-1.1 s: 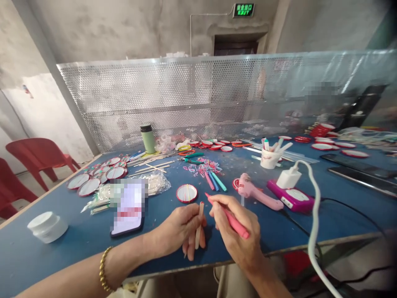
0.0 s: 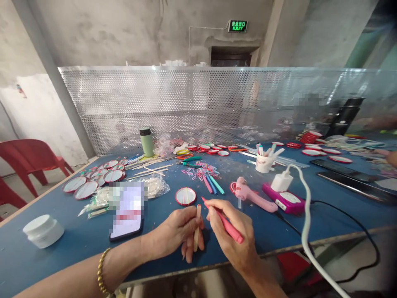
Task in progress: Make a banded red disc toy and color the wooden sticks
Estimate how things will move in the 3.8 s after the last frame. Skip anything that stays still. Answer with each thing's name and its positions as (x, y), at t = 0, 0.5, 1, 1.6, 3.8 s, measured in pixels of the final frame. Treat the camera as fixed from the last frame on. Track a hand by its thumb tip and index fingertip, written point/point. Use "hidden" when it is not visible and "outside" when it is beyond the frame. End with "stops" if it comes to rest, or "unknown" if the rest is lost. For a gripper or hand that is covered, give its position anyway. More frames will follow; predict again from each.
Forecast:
left hand: (208, 217)/(201, 228) (208, 216)/(203, 229) (209, 216)/(203, 229) (209, 214)/(203, 227) (208, 211)/(212, 232)

